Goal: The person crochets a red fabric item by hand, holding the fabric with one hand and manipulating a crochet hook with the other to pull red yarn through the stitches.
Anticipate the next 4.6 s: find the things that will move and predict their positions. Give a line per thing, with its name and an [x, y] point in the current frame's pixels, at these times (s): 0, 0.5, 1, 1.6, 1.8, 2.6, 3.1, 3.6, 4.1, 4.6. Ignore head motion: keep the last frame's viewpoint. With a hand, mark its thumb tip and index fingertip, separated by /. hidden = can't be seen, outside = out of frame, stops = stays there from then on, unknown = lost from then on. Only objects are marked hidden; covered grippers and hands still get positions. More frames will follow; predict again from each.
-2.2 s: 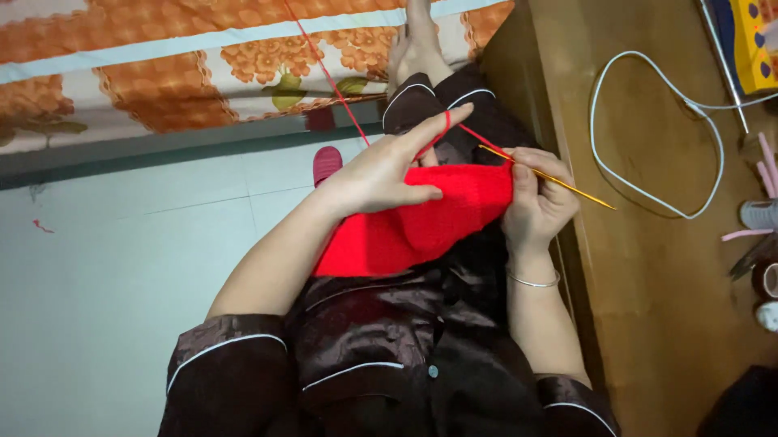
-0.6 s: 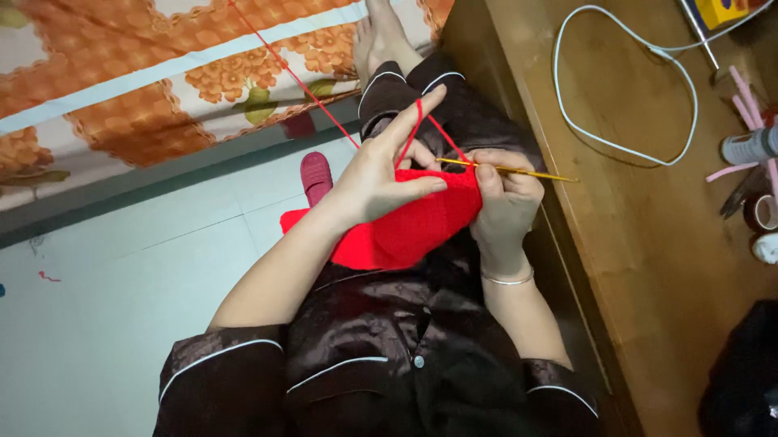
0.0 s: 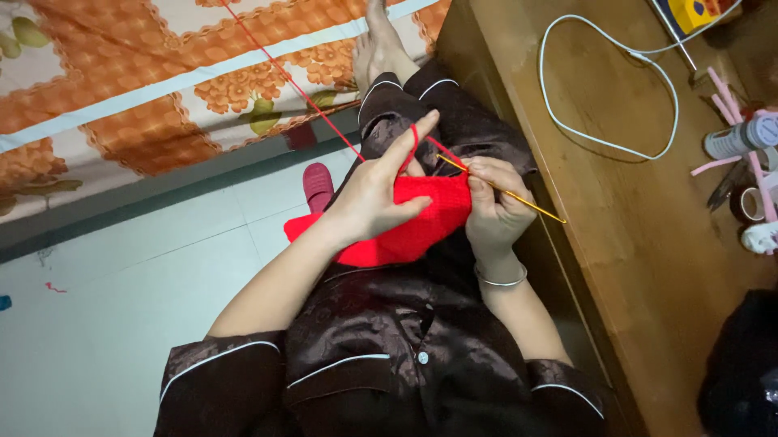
gold crochet hook: [501, 188] [496, 178] [495, 184] [494, 189] [494, 184] [526, 176] [530, 189] [485, 219] [518, 213] [510, 184]
left hand: [427, 205]/[430, 117] [446, 188]/[446, 109] [433, 184]/[416, 172] [424, 183]/[437, 139] [451, 211]/[447, 123] [439, 204]/[450, 131] [443, 197]/[457, 138] [445, 176]/[427, 103] [444, 183]/[441, 111] [455, 175]/[450, 119]
right hand: [469, 172]/[473, 171] [473, 172]/[473, 169] [467, 180]/[469, 179] [460, 186]/[464, 184] [465, 183]/[466, 180] [489, 179]/[483, 181] [486, 185]/[479, 186] [458, 186]/[453, 173] [484, 196]/[475, 196] [492, 178]/[484, 169]

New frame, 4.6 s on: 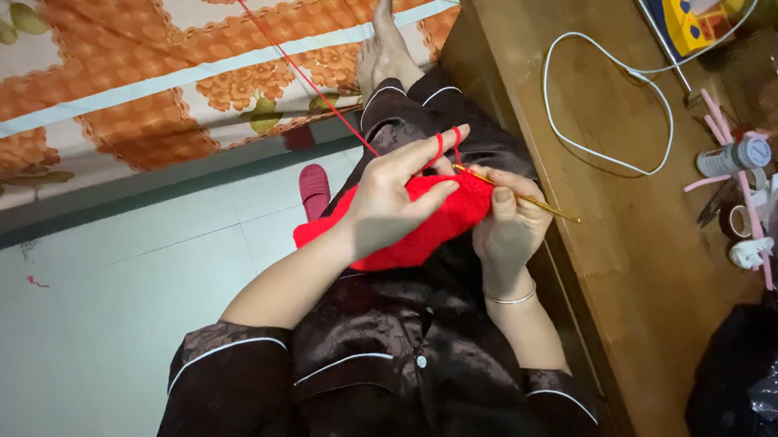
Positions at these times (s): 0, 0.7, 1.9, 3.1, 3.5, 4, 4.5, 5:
red crocheted fabric: [411, 233] [416, 229] [394, 241] [398, 228] [398, 230] [398, 236] [402, 238] [405, 239]
gold crochet hook: [517, 194] [507, 182] [544, 206] [507, 185] [510, 182] [532, 193] [536, 195] [542, 200]
left hand: [466, 183]/[465, 129] [457, 183]/[458, 142] [442, 201]/[467, 155] [435, 158]/[447, 151] [451, 202]/[428, 99] [452, 201]/[450, 107] [452, 197]/[456, 105] [450, 195]/[459, 111]
right hand: [499, 188]/[492, 178] [502, 180]/[496, 166] [528, 204]/[505, 203] [489, 186]/[478, 181] [495, 181]/[487, 178] [506, 195]/[497, 192] [519, 192]/[506, 192] [514, 196]/[499, 195]

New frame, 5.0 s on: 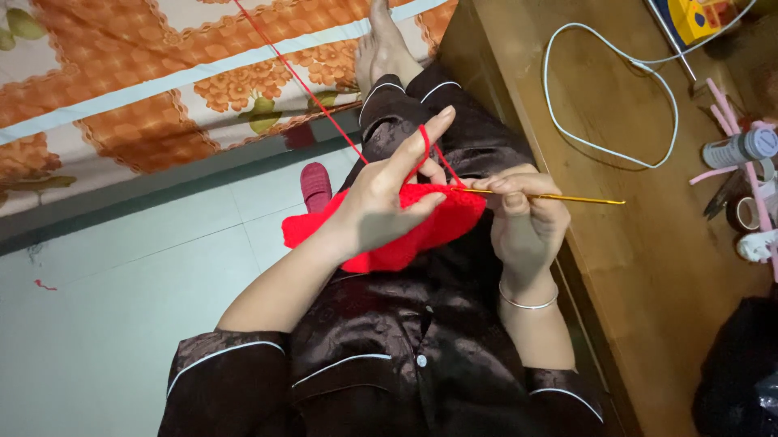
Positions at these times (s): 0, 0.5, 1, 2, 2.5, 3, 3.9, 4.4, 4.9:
red crocheted fabric: [401, 238] [419, 229] [402, 240] [341, 215] [414, 226] [397, 235] [401, 231] [394, 230] [393, 231]
gold crochet hook: [541, 195] [509, 218] [491, 232] [517, 195] [505, 170] [540, 187] [503, 177] [524, 170] [529, 175]
left hand: [447, 193]/[453, 106] [452, 185]/[466, 134] [456, 203]/[451, 119] [453, 174]/[469, 140] [456, 180]/[451, 115] [457, 193]/[457, 104] [461, 185]/[472, 118] [446, 185]/[457, 122] [442, 186]/[455, 123]
right hand: [513, 192]/[498, 191] [469, 192]/[463, 188] [464, 210]/[463, 213] [493, 182]/[485, 169] [509, 172]/[498, 159] [525, 182]/[506, 173] [502, 173]/[490, 171] [502, 163]/[500, 153] [509, 168]/[501, 159]

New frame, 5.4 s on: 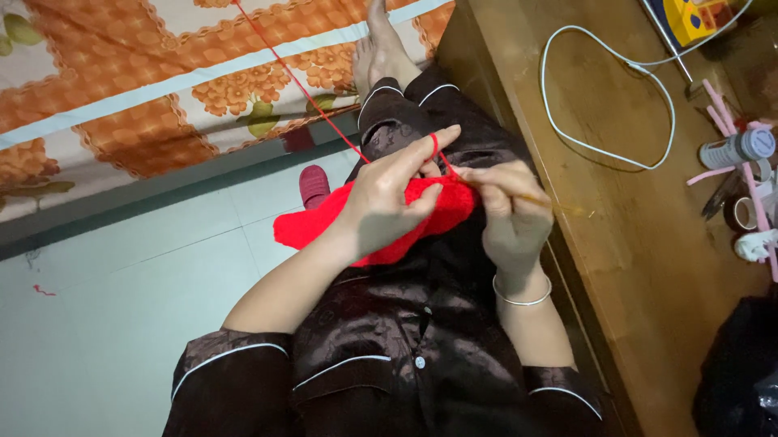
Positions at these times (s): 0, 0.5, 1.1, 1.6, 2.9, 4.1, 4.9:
red crocheted fabric: [404, 233] [403, 238] [404, 231] [352, 215] [396, 239] [392, 231] [393, 224]
gold crochet hook: [523, 197] [499, 216] [518, 179] [504, 170] [542, 187] [499, 188] [503, 172]
left hand: [438, 187]/[454, 128] [451, 189]/[458, 128] [446, 183]/[462, 141] [455, 188]/[469, 158] [442, 200]/[461, 144] [448, 185]/[471, 137] [441, 196]/[454, 131]
right hand: [485, 181]/[473, 175] [476, 205]/[474, 201] [511, 177]/[496, 170] [506, 171]/[495, 154] [538, 184]/[512, 186] [467, 179]/[457, 174] [476, 164]/[464, 169]

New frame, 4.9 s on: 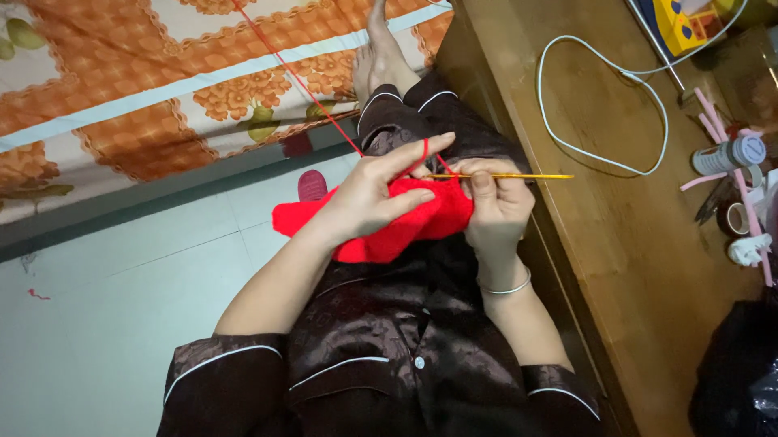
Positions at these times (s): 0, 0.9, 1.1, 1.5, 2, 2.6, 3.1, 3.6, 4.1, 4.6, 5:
red crocheted fabric: [391, 227] [393, 234] [397, 236] [401, 233] [405, 238] [408, 240] [413, 231] [392, 237] stops
gold crochet hook: [500, 176] [525, 189] [521, 196] [487, 212] [530, 235] [508, 201] [494, 169] [528, 192] [544, 196] [533, 199] [529, 199]
left hand: [440, 199]/[451, 135] [438, 198]/[454, 139] [437, 198]/[455, 142] [446, 190]/[454, 128] [445, 198]/[455, 142] [459, 186]/[471, 148] [448, 180]/[446, 127] [448, 194]/[453, 146] [438, 192]/[449, 139] [440, 190]/[450, 138] [440, 193]/[451, 154]
right hand: [473, 168]/[462, 173] [493, 185]/[481, 189] [481, 187]/[471, 192] [459, 196]/[453, 183] [510, 225]/[490, 215] [475, 184]/[471, 176] [503, 172]/[492, 161] [507, 190]/[489, 181] [529, 195]/[508, 193] [521, 194]/[500, 190] [517, 194]/[498, 190]

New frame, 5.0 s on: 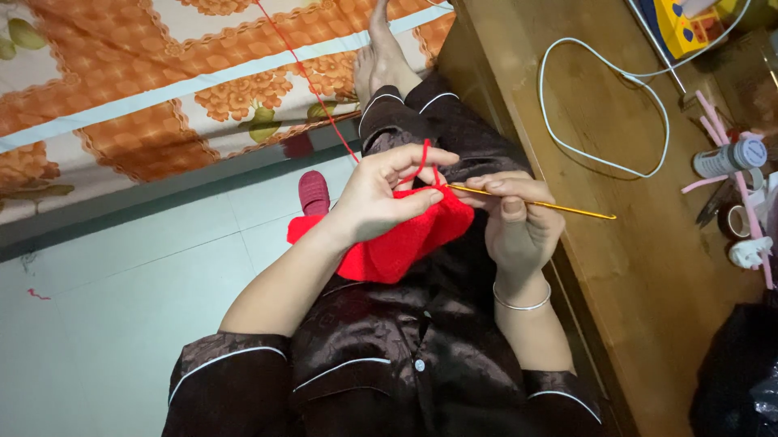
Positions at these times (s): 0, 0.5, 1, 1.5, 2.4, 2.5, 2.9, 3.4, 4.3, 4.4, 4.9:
gold crochet hook: [531, 202] [535, 202] [533, 202] [531, 204] [514, 202] [510, 205] [513, 195] [529, 197] [482, 223] [479, 225] [530, 218]
left hand: [442, 195]/[453, 157] [442, 194]/[446, 174] [441, 194]/[445, 181] [445, 194]/[451, 181] [440, 199]/[438, 111] [442, 196]/[441, 112] [436, 198]/[442, 128] [435, 198]/[448, 133] [439, 187]/[441, 123] [441, 190]/[433, 122] [441, 191]/[446, 137]
right hand: [519, 197]/[500, 192] [520, 196]/[501, 192] [516, 197]/[497, 194] [510, 197]/[491, 192] [496, 194]/[481, 188] [491, 197]/[475, 189] [499, 199]/[481, 196] [507, 199]/[486, 196] [456, 205]/[448, 193] [457, 204]/[450, 194] [515, 212]/[491, 205]

